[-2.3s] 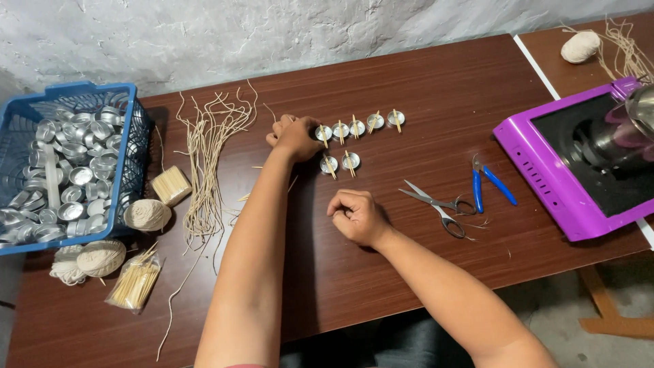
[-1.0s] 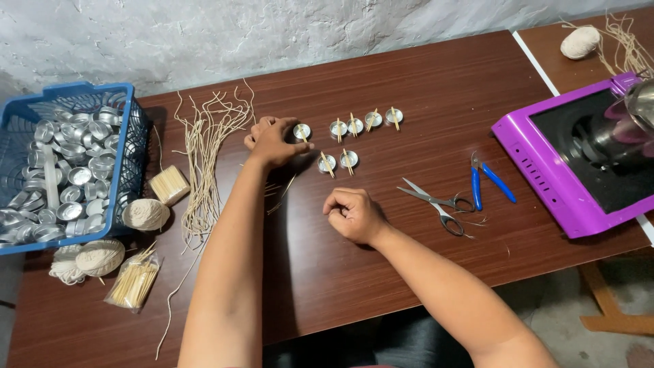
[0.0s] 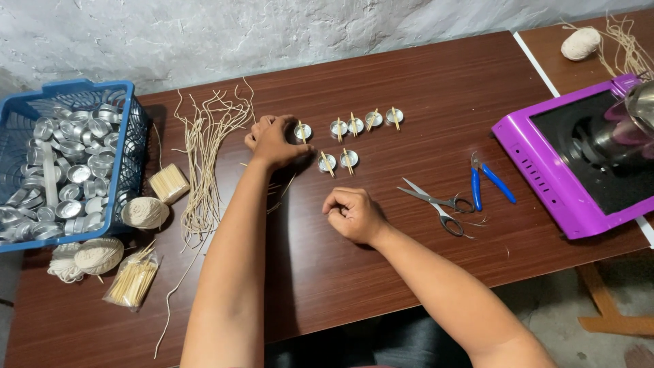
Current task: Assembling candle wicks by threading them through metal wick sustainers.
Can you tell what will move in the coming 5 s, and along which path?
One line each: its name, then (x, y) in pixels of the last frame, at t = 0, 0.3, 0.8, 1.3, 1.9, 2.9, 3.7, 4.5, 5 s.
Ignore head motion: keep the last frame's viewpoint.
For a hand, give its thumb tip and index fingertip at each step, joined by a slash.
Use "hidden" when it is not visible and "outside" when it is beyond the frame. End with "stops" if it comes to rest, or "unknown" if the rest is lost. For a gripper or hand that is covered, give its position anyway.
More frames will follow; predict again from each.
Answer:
left hand: (314, 149)/(293, 117) (322, 147)/(314, 111) (337, 149)/(345, 110) (327, 137)/(338, 88) (332, 144)/(334, 90) (324, 128)/(327, 96) (338, 149)/(326, 93) (341, 146)/(322, 94) (342, 144)/(329, 92)

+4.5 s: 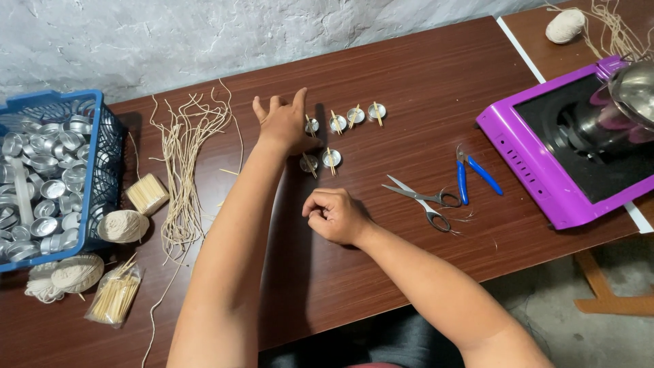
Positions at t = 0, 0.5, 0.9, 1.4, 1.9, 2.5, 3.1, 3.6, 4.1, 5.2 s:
left hand: (323, 145)/(300, 92) (324, 143)/(308, 90) (338, 143)/(335, 110) (349, 138)/(342, 105) (342, 92)/(347, 60) (402, 336)/(410, 330) (408, 353)/(402, 353) (406, 354)/(408, 351) (406, 352)/(406, 349) (403, 350)/(403, 346)
right hand: (313, 213)/(306, 215) (313, 213)/(306, 215) (312, 211)/(307, 213) (306, 211)/(305, 212) (314, 213)/(316, 215) (365, 128)/(371, 105) (348, 134)/(352, 91) (349, 130)/(347, 94) (362, 128)/(344, 95) (358, 131)/(338, 98)

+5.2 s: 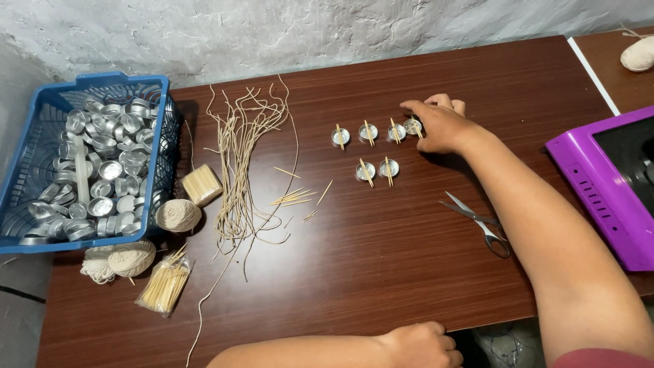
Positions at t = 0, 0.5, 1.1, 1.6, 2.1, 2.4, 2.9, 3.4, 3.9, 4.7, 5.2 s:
metal tealight cup with toothpick wick holder: (389, 169) (389, 169) (389, 169) (389, 169) (389, 169) (389, 169) (389, 169) (385, 166) (420, 158) (444, 159) (447, 158)
right hand: (423, 142)/(404, 106) (429, 143)/(407, 103) (419, 138)/(426, 139) (418, 134)/(421, 147) (415, 139)/(416, 149) (417, 168)/(421, 141) (387, 190)/(395, 160) (381, 178)/(392, 160) (415, 168)/(424, 154) (426, 170)/(441, 138) (354, 183)/(376, 155)

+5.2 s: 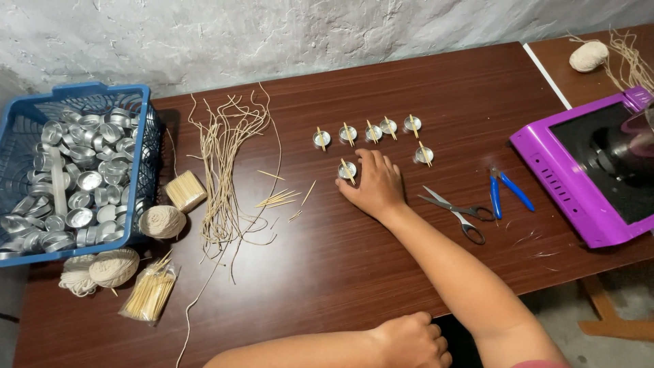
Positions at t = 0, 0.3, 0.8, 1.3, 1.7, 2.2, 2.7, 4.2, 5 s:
metal tealight cup with toothpick wick holder: (347, 171) (348, 168) (398, 158) stops
wooden toothpicks: (309, 192) (309, 192) (309, 192) (309, 192) (309, 192) (305, 195) (332, 195) (325, 206) (244, 170)
left hand: (441, 357)/(434, 357) (440, 355)/(434, 354) (439, 356)/(434, 355) (439, 354)/(431, 355) (440, 362)/(432, 361) (405, 276)/(396, 272) (281, 202)/(279, 197) (327, 205)/(325, 201) (251, 172)/(238, 169)
right hand: (338, 182)/(357, 155) (343, 176)/(352, 150) (389, 164)/(408, 142) (391, 164)/(408, 142) (345, 206)/(343, 182) (312, 196)/(308, 190) (338, 196)/(341, 194) (329, 209)/(332, 199) (303, 207)/(302, 201)

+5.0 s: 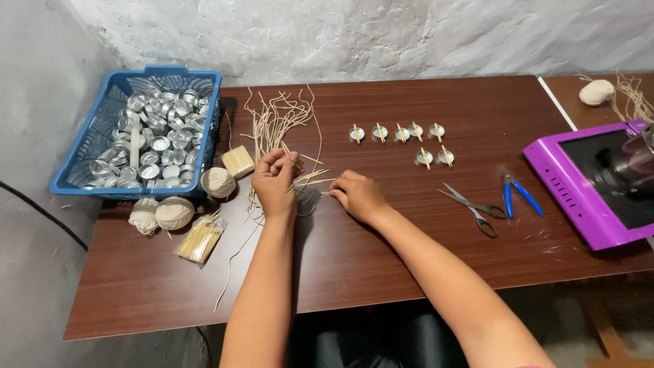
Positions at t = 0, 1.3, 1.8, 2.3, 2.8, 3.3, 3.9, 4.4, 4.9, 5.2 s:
wooden toothpicks: (287, 151) (363, 170) (364, 174) (363, 178) (362, 181) (363, 185) stops
short piece of wick string: (325, 193) (363, 174) (362, 178) (360, 181) (359, 184) (361, 188) (363, 189) stops
left hand: (293, 154)/(282, 151) (364, 174)/(365, 174) (362, 181)/(360, 178) (361, 180)/(361, 179) (359, 182)/(361, 182) (362, 188)/(363, 190) (366, 191)/(367, 198) (368, 191)/(372, 200) (369, 190)/(375, 195) (368, 189)/(375, 195)
right hand: (333, 192)/(332, 188) (369, 165)/(365, 160) (365, 175)/(363, 168) (364, 179)/(361, 171) (363, 180)/(360, 174) (363, 182)/(360, 182) (364, 183)/(364, 187) stops

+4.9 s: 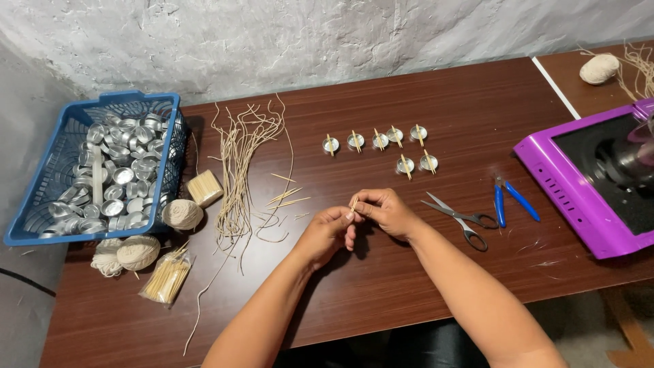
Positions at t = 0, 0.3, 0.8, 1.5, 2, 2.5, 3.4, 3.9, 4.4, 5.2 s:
wooden toothpicks: (353, 206) (351, 207) (349, 207) (348, 207) (344, 206) (348, 206) (349, 205) (356, 217) (367, 223) (378, 227)
thin wire: hidden hidden hidden hidden (543, 248) (534, 247) (522, 247) (477, 248) (434, 248) (440, 250)
left hand: (353, 213)/(359, 217) (352, 212)/(359, 218) (348, 213)/(350, 226) (347, 212)/(353, 223) (346, 211)/(340, 223) (345, 215)/(341, 225) (349, 212)/(345, 225) (353, 220)/(353, 233) (364, 228)/(360, 239) (373, 232)/(372, 232)
right hand: (350, 204)/(349, 211) (348, 206)/(346, 213) (347, 206)/(346, 210) (346, 207)/(343, 208) (375, 211)/(371, 196) (504, 198)/(503, 190) (506, 175)/(498, 174) (388, 211)/(383, 209) (372, 223)/(371, 227) (382, 222)/(379, 220)

